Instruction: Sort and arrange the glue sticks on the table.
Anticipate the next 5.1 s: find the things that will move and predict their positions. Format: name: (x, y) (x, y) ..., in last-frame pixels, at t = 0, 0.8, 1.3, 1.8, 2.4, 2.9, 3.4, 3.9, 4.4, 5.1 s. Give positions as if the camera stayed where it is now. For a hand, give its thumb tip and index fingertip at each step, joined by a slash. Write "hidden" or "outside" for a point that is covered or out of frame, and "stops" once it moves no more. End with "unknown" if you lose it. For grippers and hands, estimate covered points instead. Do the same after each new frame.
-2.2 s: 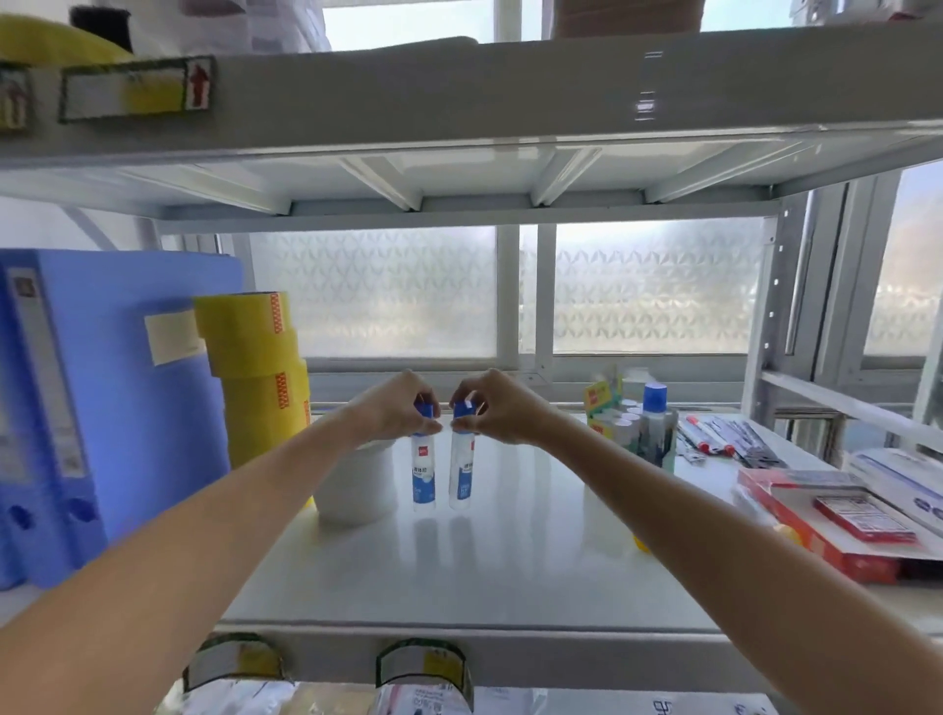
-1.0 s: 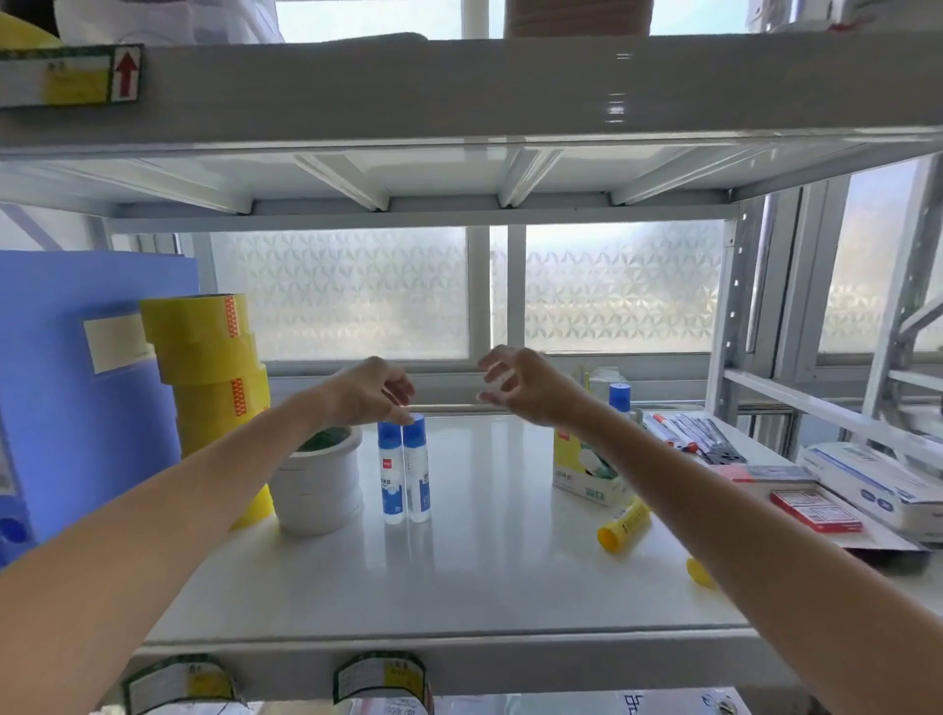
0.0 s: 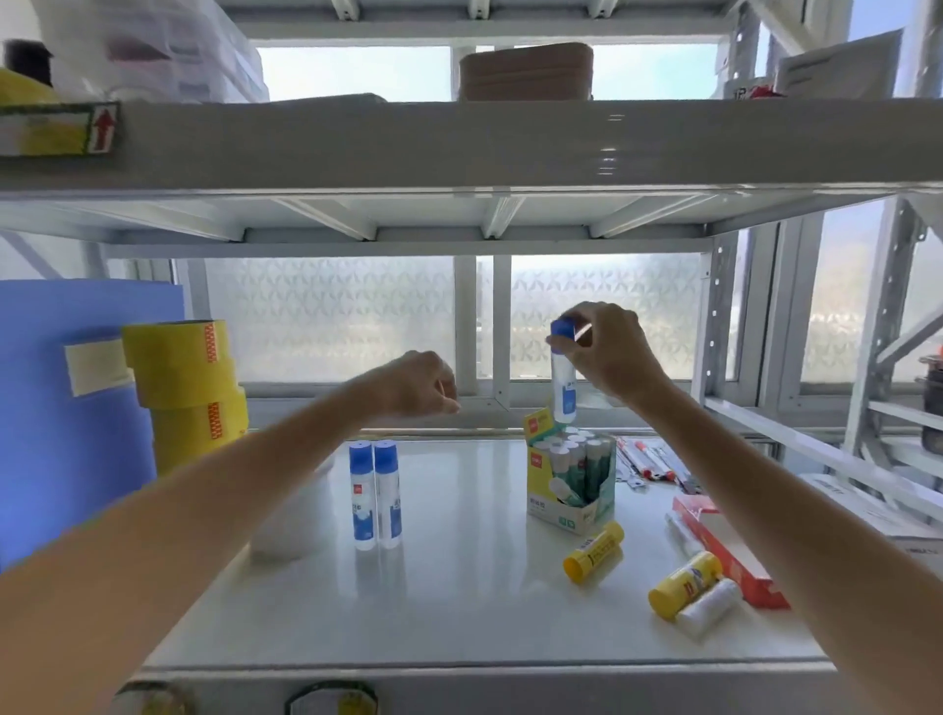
blue-capped glue bottle: (563, 372) (407, 499) stops
yellow glue stick: (594, 553) (594, 553) (594, 553) (605, 547) (457, 517) (449, 519) (458, 518) stops
yellow glue stick: (685, 584) (685, 584) (685, 584) (684, 596) (531, 532) (470, 522) (483, 517) stops
white glue stick: (684, 532) (684, 532) (684, 532) (684, 532) (684, 532) (684, 532) hidden hidden hidden (520, 538)
white glue stick: (709, 606) (709, 606) (709, 606) (709, 606) (709, 606) (709, 606) (709, 606) (693, 581) (678, 556) (533, 527)
left hand: (459, 408)/(455, 406) (338, 431)/(336, 429) (503, 488)/(495, 485) (596, 556)/(577, 548) (466, 528)/(452, 506) (467, 527)/(449, 508) (459, 554)/(441, 514) (640, 544)/(610, 529) (593, 516)/(591, 517) (516, 499)/(516, 498)
right hand: (550, 340)/(561, 329) (400, 465)/(410, 449) (624, 536)/(608, 515) (666, 587)/(649, 571) (525, 516)/(529, 503) (468, 514)/(476, 493) (533, 541)/(538, 506) (722, 610)/(679, 594) (677, 574)/(670, 559) (530, 540)/(536, 529)

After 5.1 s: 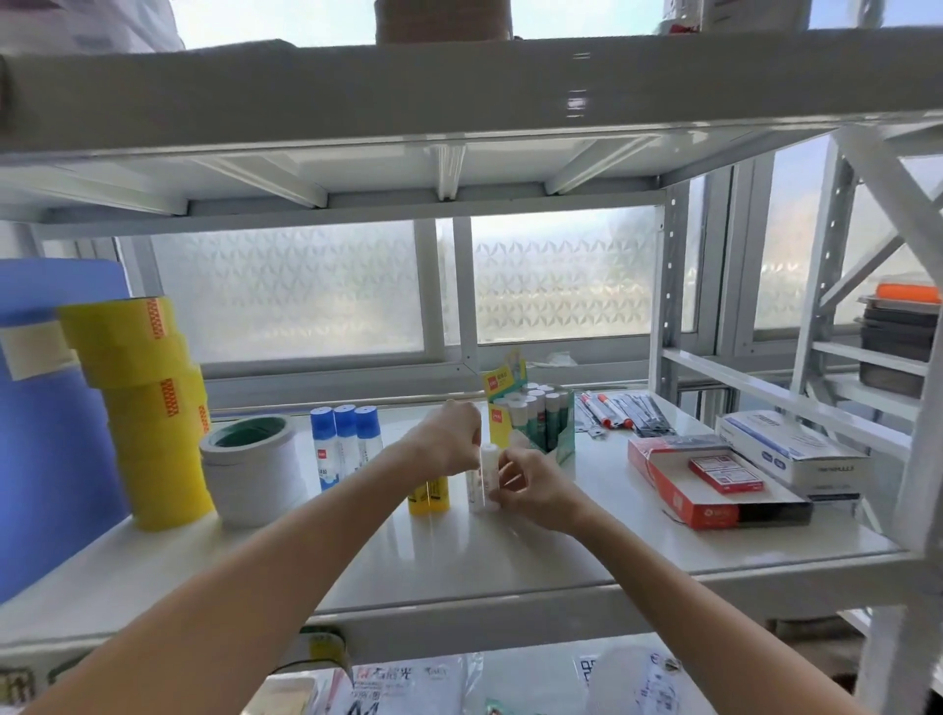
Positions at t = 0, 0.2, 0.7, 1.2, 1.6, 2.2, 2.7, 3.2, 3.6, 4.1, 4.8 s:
green and yellow box of glue sticks: (532, 422) (532, 422) (532, 422) (533, 430) (533, 431) (544, 435) (564, 444) (568, 452) (567, 450) (564, 452) (540, 461)
left hand: (475, 452)/(475, 452) (468, 452)/(470, 451) (475, 427)/(478, 413) (532, 451)/(520, 418) (525, 417)/(531, 408) (537, 410)/(548, 394) (565, 440)/(567, 414) (555, 481)/(556, 420) (561, 492)/(561, 417) (556, 485)/(555, 449) (122, 537)/(98, 535)
right hand: (491, 490)/(497, 479) (487, 489)/(490, 480) (514, 487)/(515, 464) (566, 427)/(591, 407) (558, 425)/(562, 410) (569, 437)/(586, 430) (586, 453)/(605, 446) (586, 460)/(605, 450) (588, 462)/(611, 447) (593, 455)/(620, 428) (154, 559)/(182, 507)

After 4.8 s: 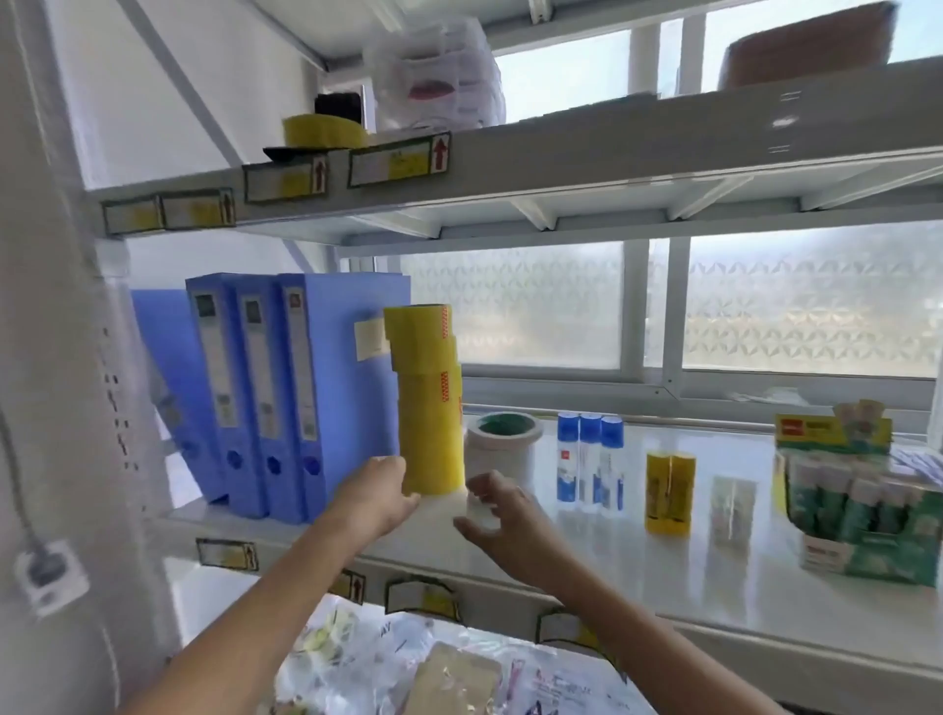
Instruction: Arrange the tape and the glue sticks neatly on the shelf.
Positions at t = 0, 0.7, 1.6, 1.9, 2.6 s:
left hand: (420, 492)/(402, 487) (403, 455)/(409, 460) (425, 467)/(409, 460) (428, 467)/(408, 460) (433, 467)/(407, 456)
right hand: (456, 515)/(467, 478) (412, 468)/(467, 451) (416, 465)/(447, 463) (414, 464)/(449, 462) (400, 445)/(474, 423)

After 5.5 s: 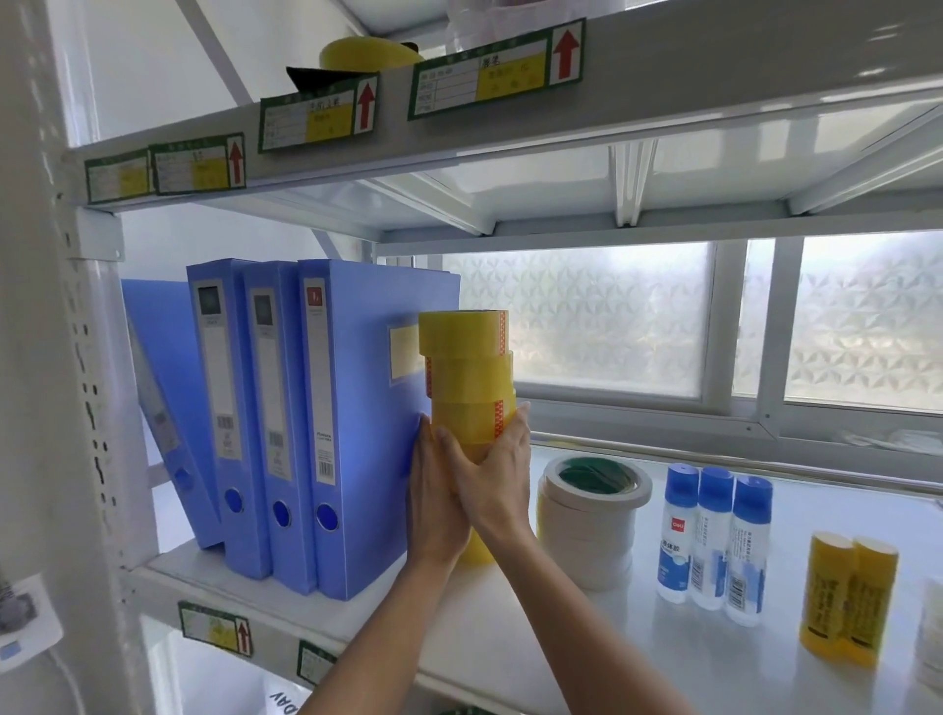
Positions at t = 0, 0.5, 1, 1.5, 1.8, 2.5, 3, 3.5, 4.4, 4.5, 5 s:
right hand: (437, 421)/(525, 393) (443, 377)/(515, 358) (439, 385)/(536, 358) (446, 350)/(525, 330) (448, 346)/(510, 331) (456, 344)/(510, 329) (453, 350)/(522, 332) (599, 514)/(649, 455) (597, 588)/(616, 562) (603, 588)/(614, 562) (576, 560)/(612, 556)

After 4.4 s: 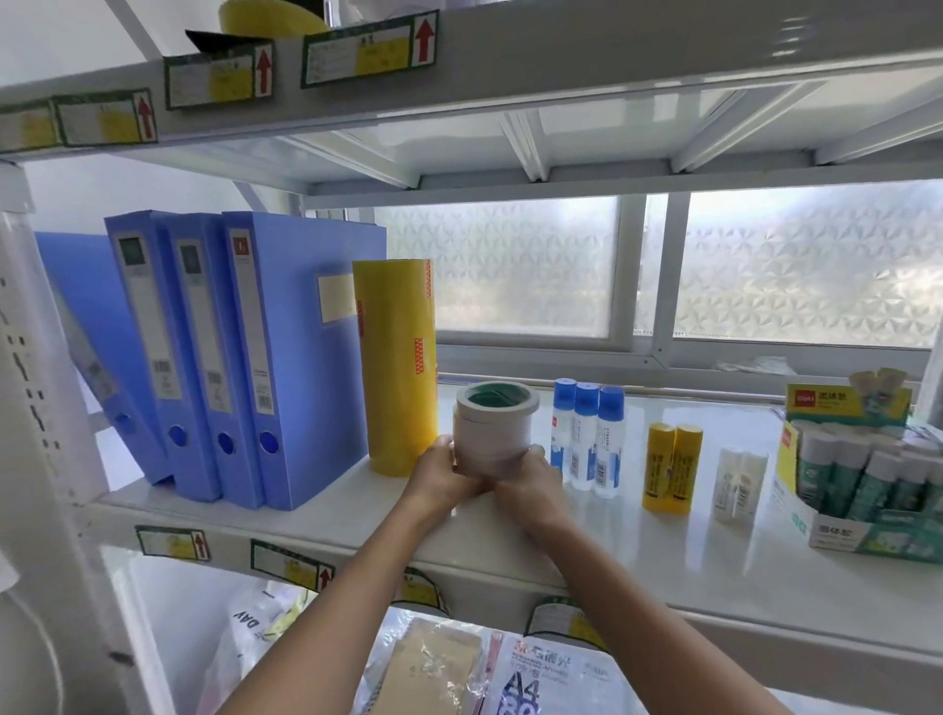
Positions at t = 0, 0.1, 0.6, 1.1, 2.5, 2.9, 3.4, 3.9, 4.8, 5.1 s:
left hand: (502, 485)/(472, 451) (504, 485)/(473, 452) (492, 477)/(468, 449) (494, 473)/(464, 442) (483, 429)/(467, 405) (497, 425)/(455, 383) (488, 417)/(466, 388) (484, 411)/(466, 384) (491, 417)/(458, 375) (492, 418)/(457, 374)
right hand: (499, 483)/(517, 464) (505, 483)/(517, 465) (483, 463)/(515, 461) (485, 456)/(517, 455) (477, 431)/(510, 395) (470, 402)/(539, 378) (476, 397)/(525, 372) (475, 412)/(520, 381) (481, 397)/(523, 378) (481, 399)/(526, 379)

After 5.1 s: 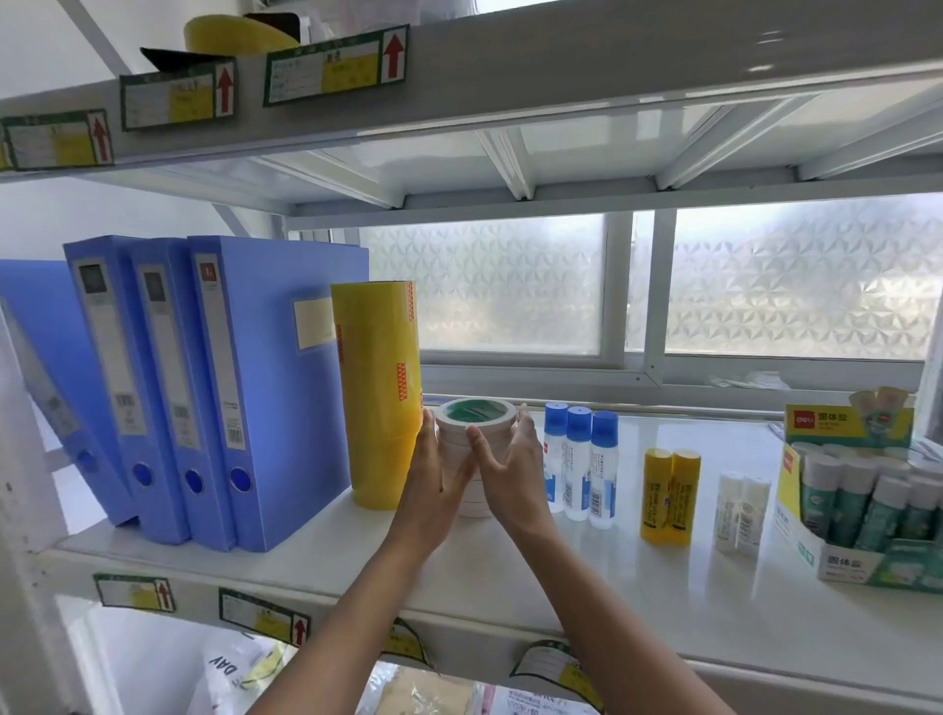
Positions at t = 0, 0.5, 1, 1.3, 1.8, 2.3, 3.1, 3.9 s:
stack of white tape rolls: (476, 454) (494, 463) stops
left hand: (479, 446)/(441, 400) (534, 425)/(538, 386) (565, 424)/(558, 416) (557, 422)/(556, 416) (555, 419)/(551, 411) (549, 420)/(542, 410) (566, 417)/(563, 391) (571, 416)/(574, 403)
right hand: (468, 426)/(515, 402) (590, 424)/(604, 387) (575, 425)/(574, 411) (566, 422)/(572, 405) (566, 428)/(571, 404) (562, 430)/(558, 408) (596, 440)/(610, 415) (580, 439)/(590, 411)

